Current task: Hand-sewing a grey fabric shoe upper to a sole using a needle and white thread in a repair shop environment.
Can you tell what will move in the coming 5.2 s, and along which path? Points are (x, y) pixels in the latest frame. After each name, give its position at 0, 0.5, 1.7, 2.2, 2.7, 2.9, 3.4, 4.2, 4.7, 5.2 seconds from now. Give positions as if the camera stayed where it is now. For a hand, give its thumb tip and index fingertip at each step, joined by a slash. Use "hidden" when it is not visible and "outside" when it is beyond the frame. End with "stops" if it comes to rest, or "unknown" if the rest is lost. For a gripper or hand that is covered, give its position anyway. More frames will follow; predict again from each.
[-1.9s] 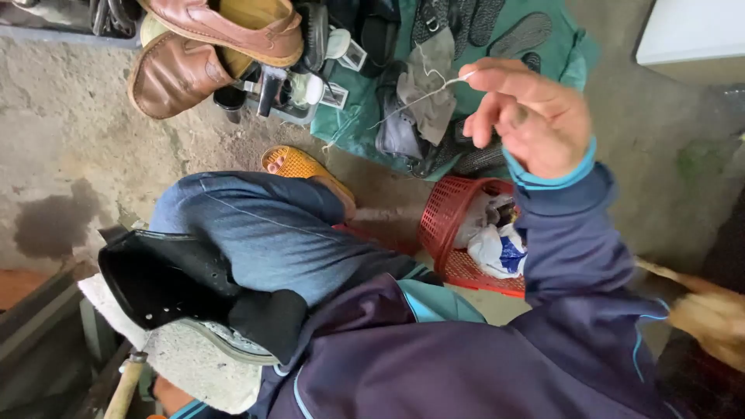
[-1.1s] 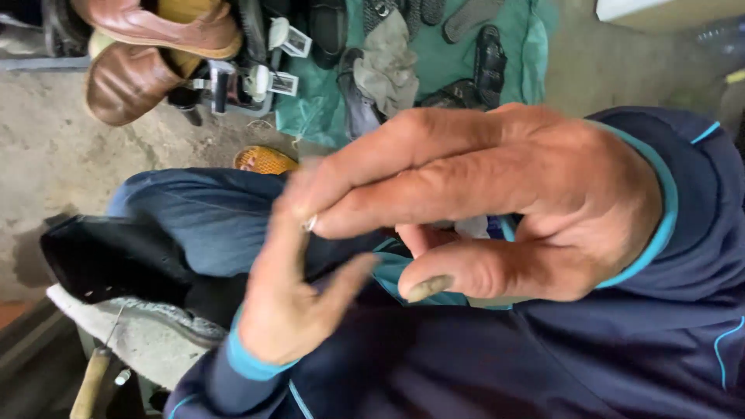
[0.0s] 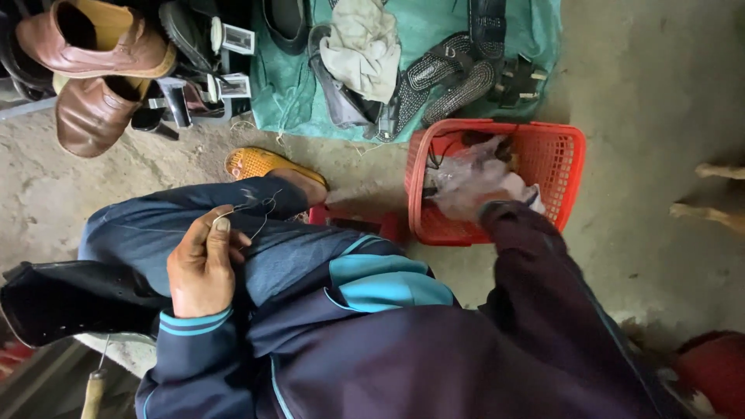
white thread: (256, 212) (256, 204) (214, 197) (217, 184) (211, 185) (210, 193) (136, 267) (152, 252) (194, 270) outside
translucent plastic bag: (468, 182) (478, 174) (424, 189) (424, 189) (424, 189) (424, 189) (424, 189) (424, 189) (424, 189) hidden
left hand: (222, 220)/(234, 208) (221, 219)/(234, 208) (204, 220)/(218, 204) (211, 215)/(221, 201) (208, 211)/(217, 197) (209, 214)/(217, 200) (105, 287)/(141, 260) outside/(120, 397) outside outside
right hand: (464, 165)/(474, 143) (489, 196)/(501, 183) (329, 66)/(330, 63) (380, 129)/(384, 113) (359, 128)/(364, 122) (352, 75)/(339, 69) (182, 271)/(128, 220) outside outside (84, 413)/(68, 406)

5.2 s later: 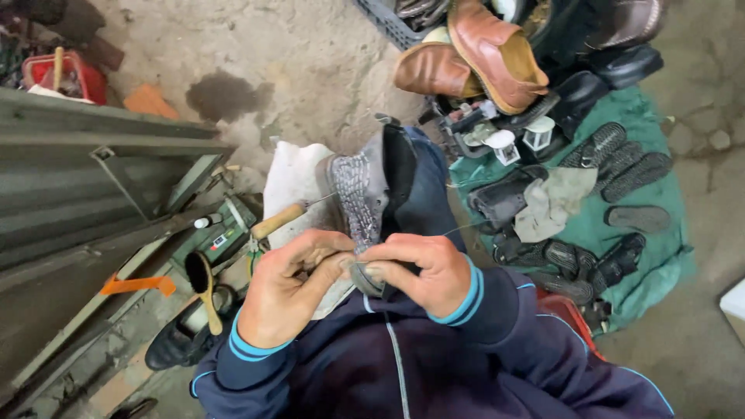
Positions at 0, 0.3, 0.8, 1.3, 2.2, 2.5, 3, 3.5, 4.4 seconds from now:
white thread: (356, 258) (364, 256) (392, 273) (406, 194) hidden hidden hidden (324, 203) (278, 244)
wooden-handled sewing awl: (282, 219) (282, 219) (282, 219) (309, 203) hidden hidden (322, 200) (251, 253) (192, 308)
left hand: (348, 263)/(353, 251) (324, 263)/(335, 241) (360, 254)/(370, 238) (316, 209)/(313, 200) (321, 203)/(317, 208) (328, 200)/(318, 208) (330, 202)/(305, 214) (277, 259)/(258, 261) (213, 298)/(219, 298)
right hand: (376, 269)/(365, 250) (401, 245)/(388, 246) (446, 276)/(434, 284) (415, 190)/(408, 188) (371, 199)/(372, 199) (393, 211)/(395, 216) (382, 206)/(389, 218) (387, 206)/(389, 220) (442, 210)/(439, 206)

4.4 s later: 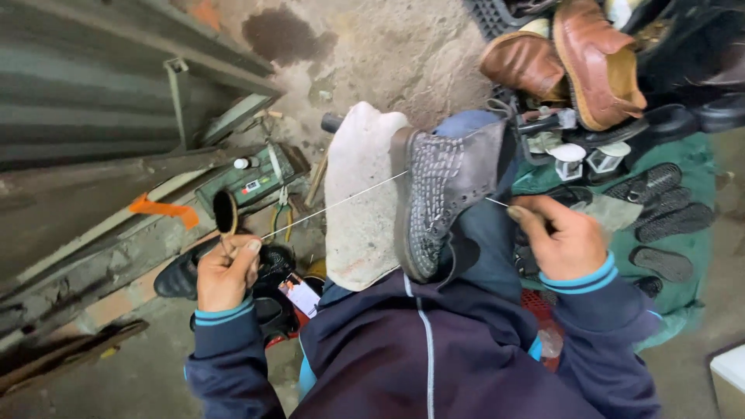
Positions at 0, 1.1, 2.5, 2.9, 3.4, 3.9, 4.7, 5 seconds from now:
grey boot with white stitching: (445, 192) (445, 192) (445, 192) (452, 188) (451, 187) (447, 182) (446, 173) (446, 171)
white thread: (335, 205) (340, 195) (338, 204) (341, 208) (383, 196) (388, 177) stops
wooden-handled sewing awl: (226, 247) (205, 241) (228, 259) (236, 258) (274, 244) (356, 196) (388, 189) (395, 179)
left hand: (254, 243)/(258, 244) (236, 228)/(237, 237) (256, 247)/(258, 242) (265, 249)/(267, 246) (292, 241)/(285, 236) (361, 217)/(372, 190) (369, 210)/(391, 188) (372, 204)/(397, 177)
right hand: (517, 212)/(513, 206) (704, 245)/(701, 247) (482, 211)/(477, 214) (473, 212)/(481, 235) (488, 214)/(485, 216) (421, 205)/(442, 170) (409, 185)/(452, 143) (409, 180)/(439, 143)

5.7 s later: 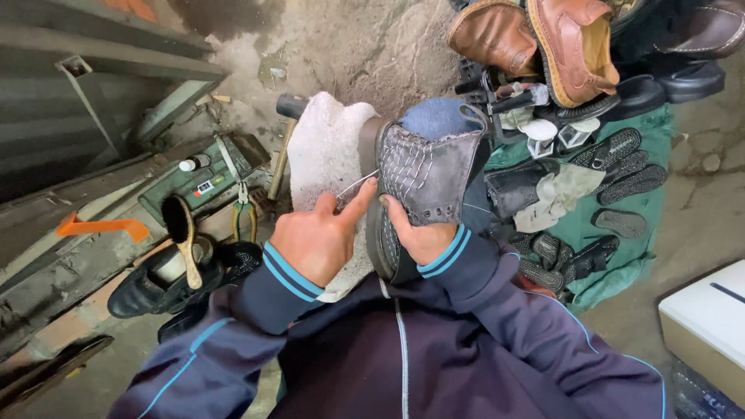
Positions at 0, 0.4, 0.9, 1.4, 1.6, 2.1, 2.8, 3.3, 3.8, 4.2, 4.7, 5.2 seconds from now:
grey boot with white stitching: (424, 180) (422, 181) (423, 182) (421, 179) (422, 180) (423, 180) (422, 200) (418, 205) (417, 217) (403, 191) (394, 176) (404, 190)
white thread: (356, 183) (355, 183) (359, 182) (359, 179) (359, 178) (360, 176) (370, 178) (448, 210) (449, 180) (420, 177) (389, 173) (364, 171)
left hand: (344, 216)/(374, 184) (345, 215)/(374, 184) (351, 209)/(376, 179) (352, 207)/(378, 176) (352, 206)/(379, 175) (357, 198)/(377, 176) (363, 196)/(357, 197) (365, 189)/(357, 197) (370, 194)/(357, 206) (377, 191)/(358, 205) (373, 187)/(355, 200) (382, 191)/(351, 203)
right hand: (375, 194)/(401, 157) (371, 194)/(399, 160) (371, 193)/(398, 159) (378, 194)/(398, 159) (379, 195)/(396, 158) (374, 195)/(397, 159) (452, 206)/(440, 201) (454, 218)/(448, 210) (469, 186)/(461, 187) (427, 187)/(419, 188) (402, 170)/(401, 159) (423, 191)/(420, 192)

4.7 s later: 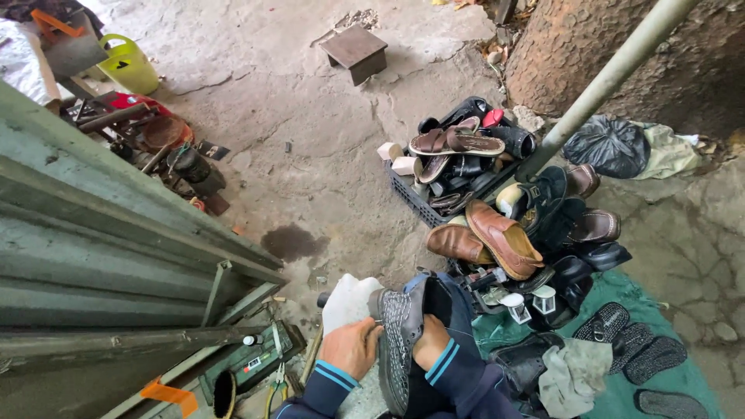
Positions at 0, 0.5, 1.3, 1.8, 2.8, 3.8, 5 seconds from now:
white thread: (392, 320) (376, 324) stops
wooden-handled sewing awl: hidden hidden hidden hidden (341, 345) (366, 345) (363, 344)
left hand: (380, 328)/(368, 339) (387, 331)/(365, 342) (384, 332)/(363, 341) (383, 332)/(357, 346) (356, 346)/(353, 355) (364, 337)/(360, 330) (375, 342)/(372, 326)
right hand: (408, 331)/(407, 324) (421, 339)/(419, 340) (416, 341)/(419, 346) (407, 332)/(401, 336) (484, 353)/(484, 334) (403, 351)/(410, 343) (424, 350)/(426, 355)

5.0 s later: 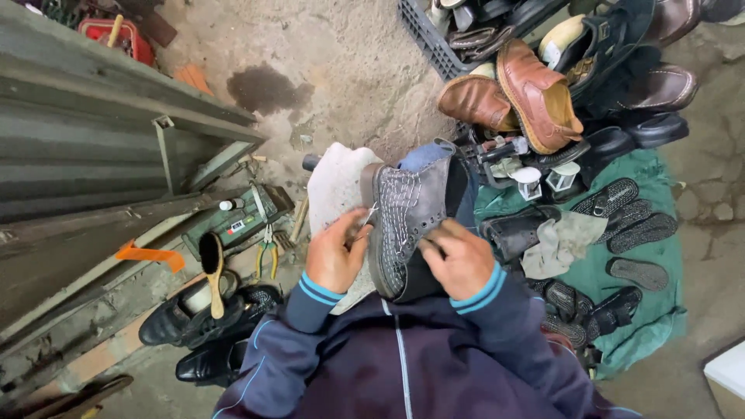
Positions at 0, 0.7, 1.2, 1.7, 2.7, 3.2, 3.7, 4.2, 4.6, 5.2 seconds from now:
white thread: (370, 213) (449, 270) (355, 218) (369, 221) (458, 229) (458, 229) (458, 229) (458, 229) (458, 229) (454, 223)
wooden-handled sewing awl: (354, 230) (370, 252) (317, 242) (358, 235) (373, 217) (375, 217) (377, 211) (375, 214) (374, 216) (372, 219)
left hand: (368, 229)/(365, 211) (371, 231)/(375, 225) (324, 243)/(320, 228) (350, 256)/(356, 226) (348, 249)/(374, 220) (347, 243)/(374, 217) (350, 241)/(377, 215) (353, 237)/(380, 212) (358, 232)/(380, 209) (372, 227)/(366, 224)
right hand: (424, 239)/(427, 243) (469, 264)/(469, 282) (389, 238)/(405, 214) (384, 226)/(411, 197) (379, 226)/(399, 192) (384, 223)/(396, 194) (381, 218)/(393, 190) (382, 220)/(391, 192) (382, 220)/(392, 197) (488, 232)/(487, 228)

